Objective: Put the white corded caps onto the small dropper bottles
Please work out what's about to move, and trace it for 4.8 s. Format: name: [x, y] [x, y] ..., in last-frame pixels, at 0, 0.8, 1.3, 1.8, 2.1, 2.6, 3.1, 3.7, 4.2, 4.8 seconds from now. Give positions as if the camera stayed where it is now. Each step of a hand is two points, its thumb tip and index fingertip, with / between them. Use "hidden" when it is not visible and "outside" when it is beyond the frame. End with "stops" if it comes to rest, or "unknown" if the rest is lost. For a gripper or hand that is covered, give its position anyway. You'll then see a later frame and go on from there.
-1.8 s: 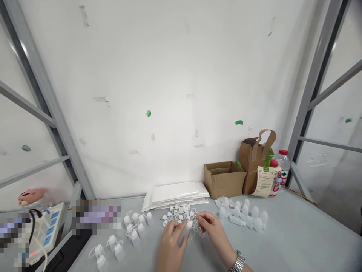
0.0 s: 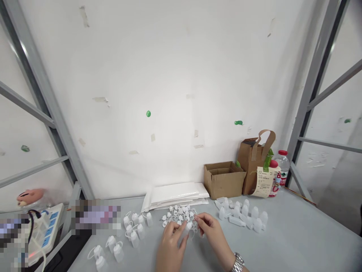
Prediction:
small dropper bottle with white corded cap: [188, 230] [188, 230] [189, 231] [189, 229] [185, 214] [147, 228] stops
small translucent dropper bottle: hidden hidden hidden hidden hidden hidden hidden [221, 210] [204, 217] [193, 223]
left hand: [186, 233]/[188, 221] [186, 233]/[188, 223] [188, 235]/[189, 225] [189, 236]/[191, 224] [187, 235]/[186, 218] [196, 247]/[198, 224] [184, 233]/[186, 220] [178, 225]/[179, 221] [184, 226]/[192, 218] [186, 218]/[189, 219]
right hand: [195, 216]/[195, 223] [195, 215]/[195, 224] [194, 219]/[194, 227] [193, 219]/[191, 218] [191, 204]/[189, 209] [146, 216]/[145, 223] [161, 212]/[156, 208] [221, 211]/[219, 210] [205, 219]/[202, 216] [193, 225]/[192, 222]

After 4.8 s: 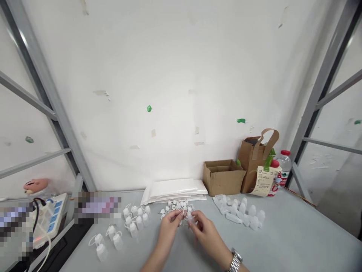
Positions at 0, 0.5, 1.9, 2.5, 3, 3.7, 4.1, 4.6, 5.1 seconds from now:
small translucent dropper bottle: [190, 218] [189, 222] [191, 223] [190, 223] [191, 224] [189, 222] [187, 222] [186, 225] [187, 227]
right hand: [190, 220]/[189, 217] [187, 223]/[187, 225] [189, 222]/[187, 223] [189, 222]/[187, 224] [189, 223]/[186, 221] [185, 224]/[190, 230] [183, 225]/[188, 231] [185, 227]/[187, 238] [190, 226]/[184, 235]

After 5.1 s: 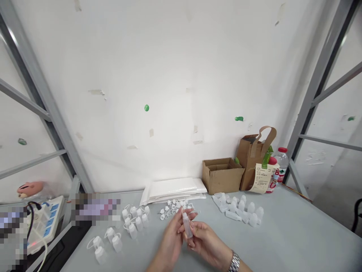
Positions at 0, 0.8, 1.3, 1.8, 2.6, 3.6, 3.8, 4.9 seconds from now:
small translucent dropper bottle: [187, 226] [176, 216] [173, 215] [180, 219] [185, 220] [187, 221] [186, 221] [183, 216]
thin white cap cord: [183, 212] hidden hidden hidden hidden hidden hidden [194, 208]
white nozzle cap: hidden hidden [184, 209] [190, 210] [191, 217] [193, 220] [192, 219] [187, 209]
left hand: [184, 209]/[190, 210] [177, 205]/[166, 210] [183, 210]/[174, 212] [188, 219]/[182, 215] [189, 221]/[180, 202] [184, 226]/[186, 206] [185, 224]/[184, 206] [184, 213]/[185, 210]
right hand: [190, 225]/[184, 234] [190, 214]/[179, 212] [187, 209]/[184, 210] [189, 211]/[188, 209] [190, 210]/[192, 216] [189, 208]/[197, 230] [188, 207]/[195, 226] [199, 197]/[198, 205]

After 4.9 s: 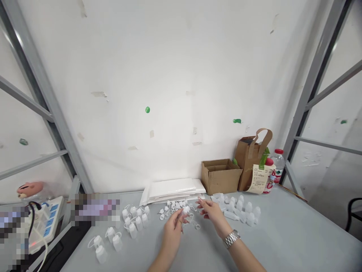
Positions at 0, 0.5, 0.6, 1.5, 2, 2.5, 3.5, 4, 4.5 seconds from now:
white nozzle cap: [187, 209] [188, 210] [188, 211] [191, 214] stops
left hand: [184, 213]/[184, 210] [188, 214]/[187, 211] [189, 215]/[187, 212] [190, 219]/[189, 215] stops
right hand: [198, 197]/[197, 205] [195, 202]/[195, 208] [195, 202]/[196, 208] [196, 200]/[197, 208] [196, 201]/[198, 209] [196, 202]/[197, 210] [196, 204]/[196, 212] [195, 200]/[194, 206] [192, 205]/[194, 215]

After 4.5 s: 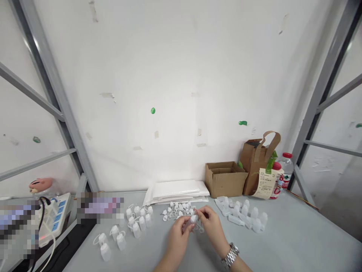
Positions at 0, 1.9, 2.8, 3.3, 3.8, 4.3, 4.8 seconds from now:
small translucent dropper bottle: [190, 222] [133, 244] stops
thin white cap cord: [195, 212] [132, 233] stops
white nozzle cap: [193, 218] [132, 239] stops
small translucent dropper bottle: hidden hidden [215, 206] [195, 220] [191, 221] [193, 223] [195, 224]
thin white cap cord: hidden hidden hidden [189, 223] [183, 218] [181, 214] [183, 214]
left hand: [194, 222]/[194, 220] [186, 222]/[190, 212] [200, 228]/[205, 229] [192, 218]/[192, 220] [185, 213]/[186, 213] [185, 213]/[184, 210] [186, 216]/[184, 209]
right hand: [195, 208]/[197, 217] [186, 212]/[182, 210] [210, 209]/[207, 201] [197, 214]/[198, 215] [194, 226]/[196, 228] [191, 227]/[194, 230] [195, 227]/[198, 232]

